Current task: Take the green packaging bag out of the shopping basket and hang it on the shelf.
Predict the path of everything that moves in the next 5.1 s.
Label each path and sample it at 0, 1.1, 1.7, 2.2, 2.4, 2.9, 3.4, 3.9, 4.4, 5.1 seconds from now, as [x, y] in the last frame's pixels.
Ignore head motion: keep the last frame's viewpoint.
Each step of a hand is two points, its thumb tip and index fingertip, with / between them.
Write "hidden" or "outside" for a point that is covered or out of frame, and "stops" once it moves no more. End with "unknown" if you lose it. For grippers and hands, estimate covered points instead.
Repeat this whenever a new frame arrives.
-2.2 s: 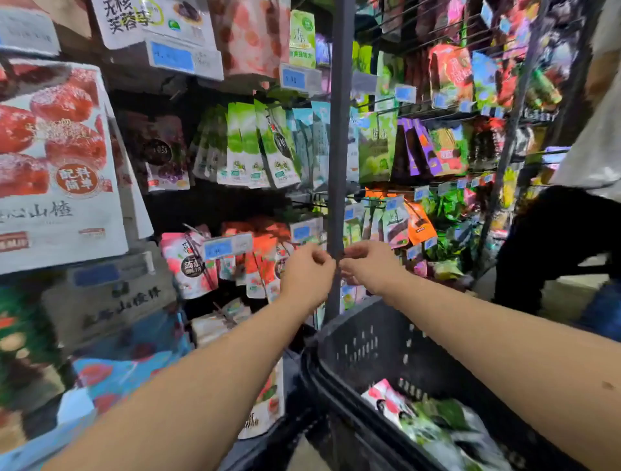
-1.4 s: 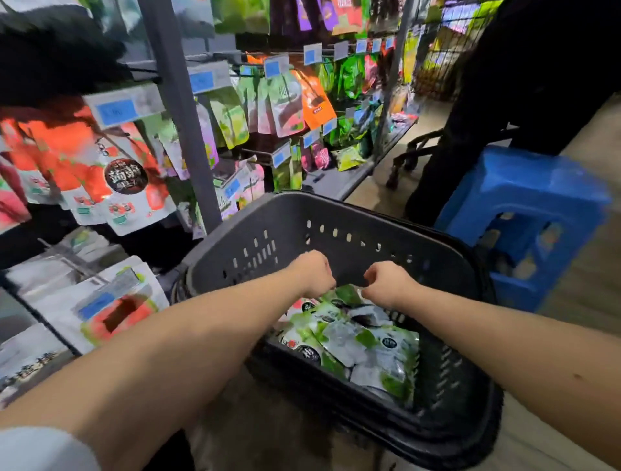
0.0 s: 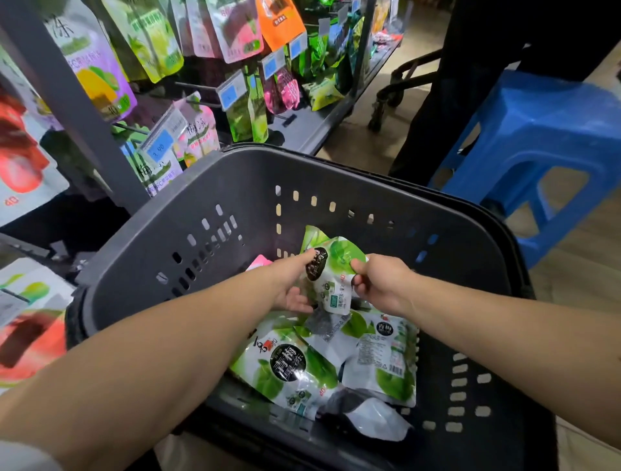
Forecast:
green plum jelly pouch: [332, 275] [249, 239] [244, 243] [227, 239] [224, 223] [209, 195] [180, 202] [149, 199] outside hidden
green plum jelly pouch: [335, 335] [295, 310] [333, 258] [293, 232] [287, 241] [260, 229] [237, 230] [226, 230] [92, 281] hidden
green plum jelly pouch: [285, 367] [285, 367] [285, 367] [285, 367] [285, 367] [285, 367] [275, 340] [307, 302] [295, 265] hidden
left hand: [320, 253]/[319, 278] [258, 229]/[258, 226] [254, 228]/[252, 225] [250, 207]/[255, 221] [269, 208]/[270, 222] [262, 215]/[251, 208] [238, 217]/[230, 212] [220, 213]/[207, 205] [69, 230]/[77, 232] unknown
right hand: [352, 265]/[350, 263] [312, 344]/[315, 305] [347, 260]/[338, 252] [323, 248]/[310, 229] [313, 250]/[302, 232] [309, 277]/[310, 285] [288, 363]/[315, 307] [282, 299]/[318, 291] [298, 249]/[279, 251] outside

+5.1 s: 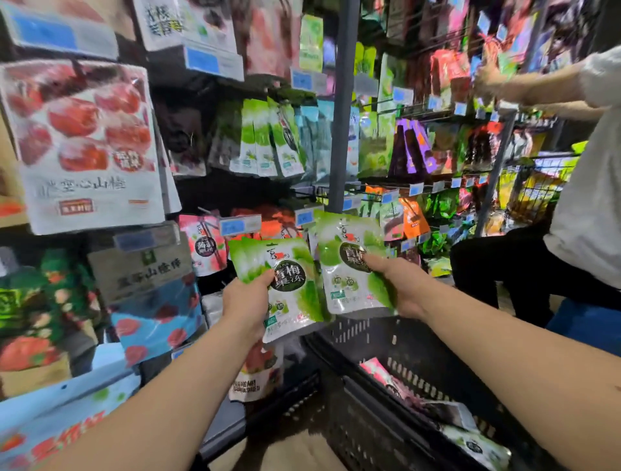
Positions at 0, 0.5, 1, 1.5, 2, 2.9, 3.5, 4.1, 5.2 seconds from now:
green plum jelly pouch: [243, 266] [220, 219] [221, 175] [211, 146] [216, 154] [214, 151] [210, 148] stops
green plum jelly pouch: [284, 286] [257, 240] [256, 199] [248, 176] [252, 180] [251, 180] [249, 177] stops
green plum jelly pouch: [353, 264] [301, 221] [300, 168] [300, 138] [303, 134] [306, 137] [293, 138] [285, 136] [282, 139]
left hand: [273, 267]/[268, 273] [264, 217]/[257, 231] [255, 185]/[250, 182] [247, 161]/[240, 158] [251, 167]/[246, 164] [252, 167]/[248, 162] [251, 162]/[245, 160] [253, 160]/[246, 157] [249, 164]/[244, 158]
right hand: [356, 258]/[351, 267] [308, 221]/[301, 230] [308, 165]/[305, 173] [310, 134]/[310, 143] [310, 128]/[310, 140] [317, 132]/[314, 136] [306, 131]/[308, 141] [282, 150]/[285, 154] [278, 151]/[307, 152]

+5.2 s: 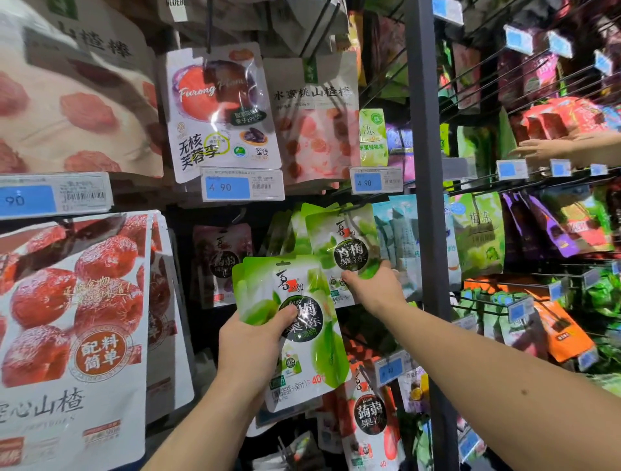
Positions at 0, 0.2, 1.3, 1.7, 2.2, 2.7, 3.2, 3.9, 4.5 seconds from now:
green plum jelly pouch: [240, 291] [242, 291] [304, 332] [296, 333] [300, 331] [307, 326] [329, 311] [383, 266] [376, 258]
green plum jelly pouch: [295, 328] [297, 329] [382, 268] [369, 254] [356, 254] [344, 250] [350, 218] stops
green plum jelly pouch: [345, 254] [347, 253] [315, 231] [315, 231] [315, 231] hidden hidden hidden hidden
left hand: [297, 310]/[289, 299] [300, 308]/[292, 298] [313, 299]/[307, 296] [304, 302]/[299, 296] [310, 303]/[306, 295] [316, 301]/[313, 293] [332, 285]/[330, 282] [371, 282]/[340, 246] [359, 268]/[351, 237]
right hand: [341, 270]/[381, 262] [343, 269]/[384, 259] [387, 251]/[392, 265] [385, 240]/[394, 253] [374, 244]/[387, 247] [362, 248]/[372, 251] [381, 256]/[381, 257] [396, 250]/[411, 243] [392, 243]/[407, 233]

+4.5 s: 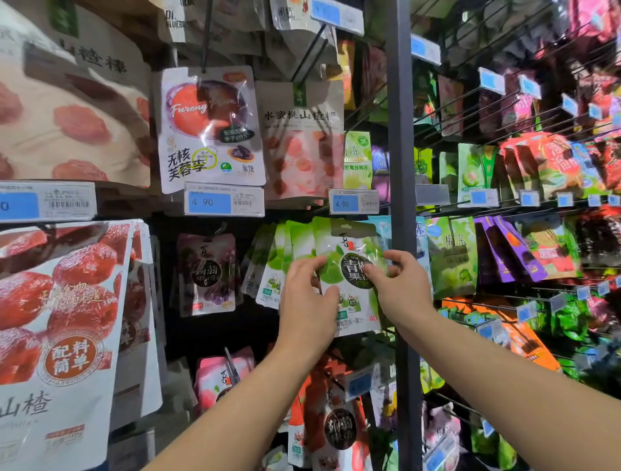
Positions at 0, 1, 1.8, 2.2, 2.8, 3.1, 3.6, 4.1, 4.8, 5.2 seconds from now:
green plum jelly pouch: [349, 276] [346, 274] [328, 267] [326, 268] [334, 269] stops
left hand: [332, 285]/[326, 254] [341, 293]/[321, 256] [322, 288]/[303, 257] [322, 289]/[302, 258] [353, 349]/[345, 325] outside outside outside outside outside
right hand: [365, 262]/[381, 253] [346, 292]/[370, 258] [331, 287]/[340, 274] [331, 287]/[346, 270] [378, 346]/[393, 317] outside outside outside outside outside

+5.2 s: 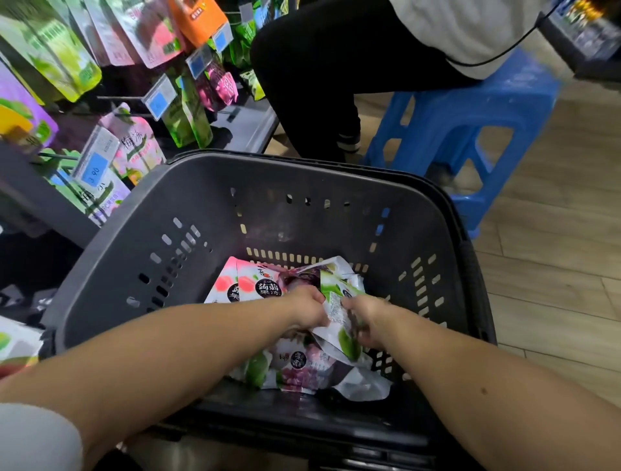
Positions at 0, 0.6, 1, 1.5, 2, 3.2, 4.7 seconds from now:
green plum jelly pouch: [340, 316] [308, 277] [254, 290] [128, 269] [111, 266] outside hidden
green plum jelly pouch: [254, 370] [254, 370] [254, 370] [254, 370] [231, 355] [246, 298] hidden
left hand: [325, 325]/[324, 308] [291, 288]/[290, 283] [253, 243]/[249, 252] [184, 228]/[178, 217] [176, 227]/[170, 215] [43, 327]/[81, 305] unknown
right hand: [338, 307]/[341, 315] [293, 246]/[296, 258] [290, 253]/[275, 245] [258, 326]/[262, 322] [260, 344]/[264, 335] [268, 302]/[220, 275] unknown

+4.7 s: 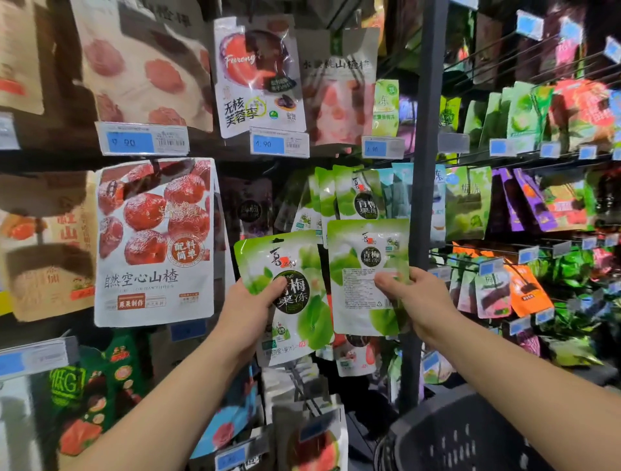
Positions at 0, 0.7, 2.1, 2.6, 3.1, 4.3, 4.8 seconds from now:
green plum jelly pouch: [286, 295] [283, 312] [313, 259] [310, 253] [316, 253] [366, 244] [379, 215]
green plum jelly pouch: [369, 277] [317, 302] [379, 204] [368, 204] [362, 206] [366, 173] [366, 173]
left hand: [284, 279]/[284, 272] [290, 287]/[290, 275] [306, 238]/[309, 233] [305, 233]/[308, 226] [311, 233]/[313, 226] [367, 225]/[364, 223] [371, 225]/[350, 196]
right hand: [375, 278]/[379, 275] [318, 291]/[307, 290] [379, 206]/[400, 190] [370, 202]/[390, 191] [364, 212]/[388, 201] [385, 234]/[382, 242] [392, 207]/[392, 214]

